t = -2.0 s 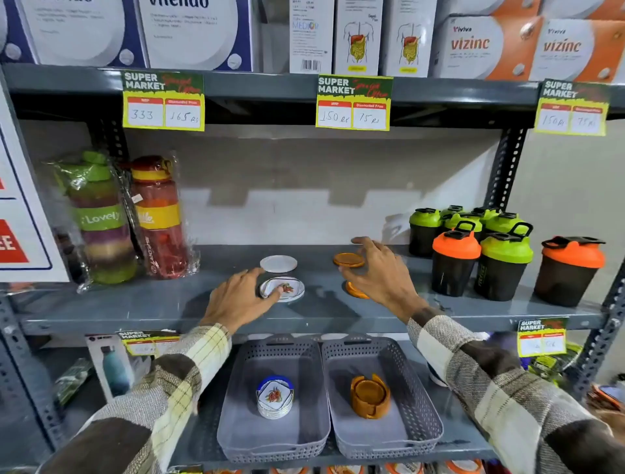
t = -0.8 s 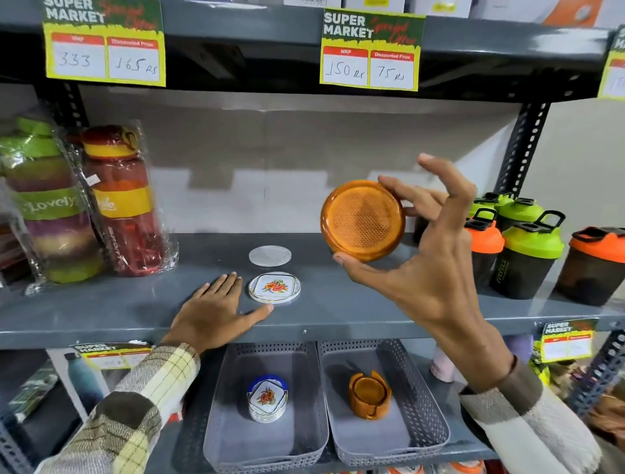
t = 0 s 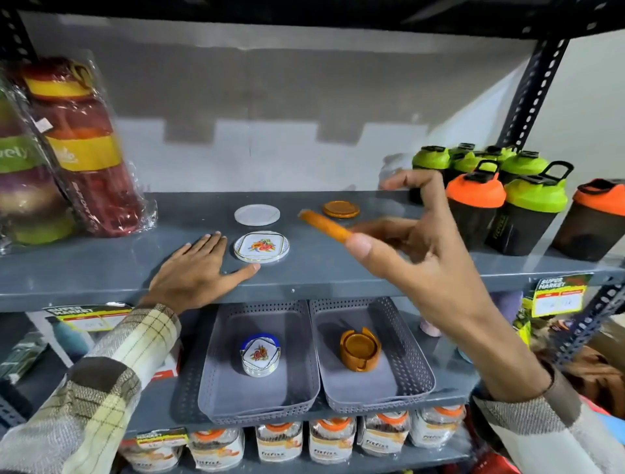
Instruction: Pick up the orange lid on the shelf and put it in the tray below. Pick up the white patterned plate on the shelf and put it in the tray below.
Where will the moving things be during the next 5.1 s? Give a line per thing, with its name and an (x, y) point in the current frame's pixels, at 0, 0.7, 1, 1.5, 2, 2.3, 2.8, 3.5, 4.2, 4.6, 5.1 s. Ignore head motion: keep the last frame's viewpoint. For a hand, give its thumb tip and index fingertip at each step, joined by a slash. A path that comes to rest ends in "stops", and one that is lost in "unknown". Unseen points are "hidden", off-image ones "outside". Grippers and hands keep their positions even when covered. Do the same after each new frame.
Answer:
orange round lid: (327, 226) (363, 339) (359, 341) stops
white patterned plate: (261, 246) (261, 246) (261, 246) (261, 246) (261, 246) (261, 246) (261, 246) (271, 216) hidden hidden (259, 341)
left hand: (255, 269)/(223, 235) (255, 267)/(225, 231) (254, 266)/(225, 230) (254, 266)/(225, 230) (255, 268)/(225, 232) (256, 267)/(224, 232) (254, 266)/(223, 232) (246, 260)/(224, 230) (248, 260)/(225, 231) (240, 263)/(229, 250) (246, 261)/(223, 232)
right hand: (347, 238)/(387, 191) (351, 346)/(376, 322) (351, 348)/(372, 323) (349, 349)/(367, 326) (353, 332)/(362, 301) (356, 337)/(361, 298) (265, 255)/(295, 194) (256, 244)/(300, 171) unknown

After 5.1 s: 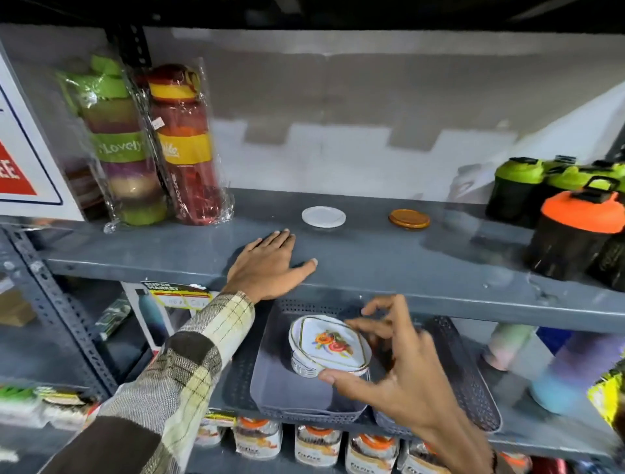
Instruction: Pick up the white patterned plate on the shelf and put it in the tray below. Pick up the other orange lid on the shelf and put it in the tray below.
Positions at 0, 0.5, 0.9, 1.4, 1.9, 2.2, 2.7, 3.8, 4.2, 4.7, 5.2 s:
white patterned plate: (332, 344) (314, 360) (309, 359) (308, 359) (310, 351) stops
orange round lid: (409, 219) (409, 219) (409, 219) (409, 219) (409, 219) (409, 219) (409, 219) (409, 219) (409, 219) (407, 219) (443, 184)
right hand: (317, 378)/(360, 314) (299, 372)/(313, 355) (297, 375)/(311, 355) (299, 383)/(312, 356) (305, 372)/(316, 345) (304, 370)/(314, 337) (314, 381)/(322, 324) (409, 208)/(481, 130) (397, 223)/(441, 182) (398, 219)/(431, 193) (418, 221)/(485, 159)

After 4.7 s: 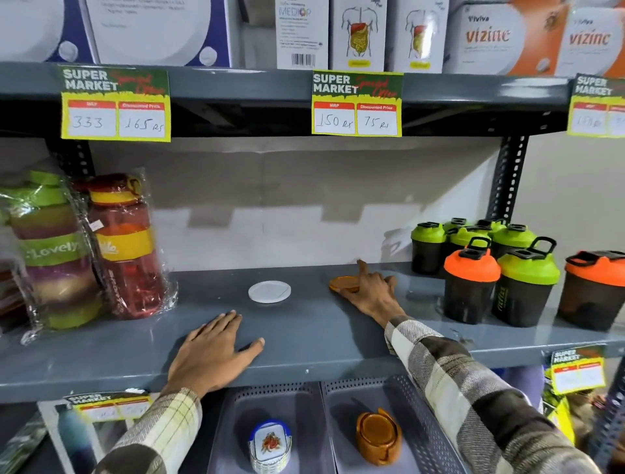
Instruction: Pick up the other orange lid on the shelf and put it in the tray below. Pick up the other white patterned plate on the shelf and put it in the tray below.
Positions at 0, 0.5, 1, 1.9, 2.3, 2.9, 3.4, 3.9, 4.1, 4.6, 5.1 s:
orange round lid: (345, 284) (347, 265) (396, 254) (379, 426) stops
right hand: (338, 285)/(362, 259) (340, 294)/(382, 240) (376, 317)/(482, 230) (375, 438)/(393, 414) (368, 439)/(390, 413) (371, 439)/(390, 410) (360, 430)/(372, 394) (358, 413)/(357, 346) (322, 350)/(328, 298) (270, 299)/(289, 266) (254, 298)/(278, 267)

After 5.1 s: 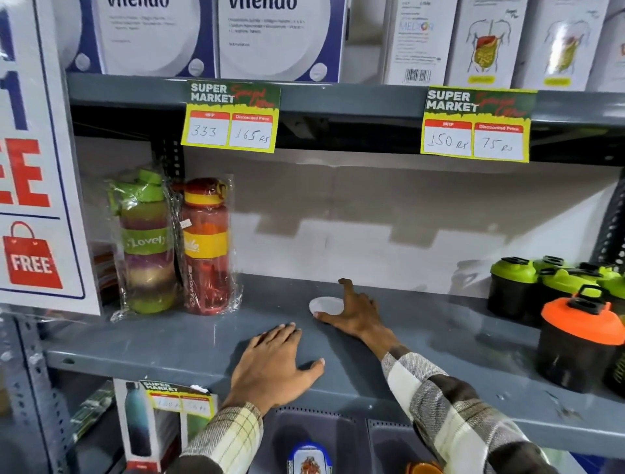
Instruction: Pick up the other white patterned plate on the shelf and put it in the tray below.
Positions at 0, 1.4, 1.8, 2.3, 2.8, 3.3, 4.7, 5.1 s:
white patterned plate: (327, 307) (415, 305) (364, 451) outside outside outside (307, 463) (313, 463)
right hand: (315, 314)/(340, 284) (441, 303)/(407, 298) (383, 440)/(382, 448) outside outside outside/(340, 458) outside/(306, 425) outside/(337, 412)

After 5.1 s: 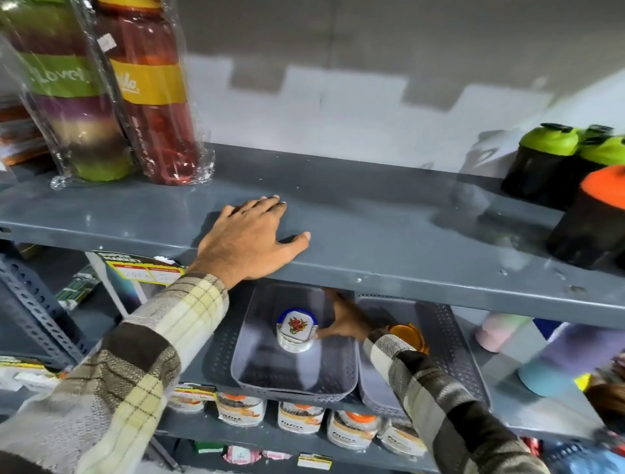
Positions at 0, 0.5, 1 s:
right hand: (316, 338)/(325, 286) (408, 367)/(404, 316) (410, 368)/(405, 320)

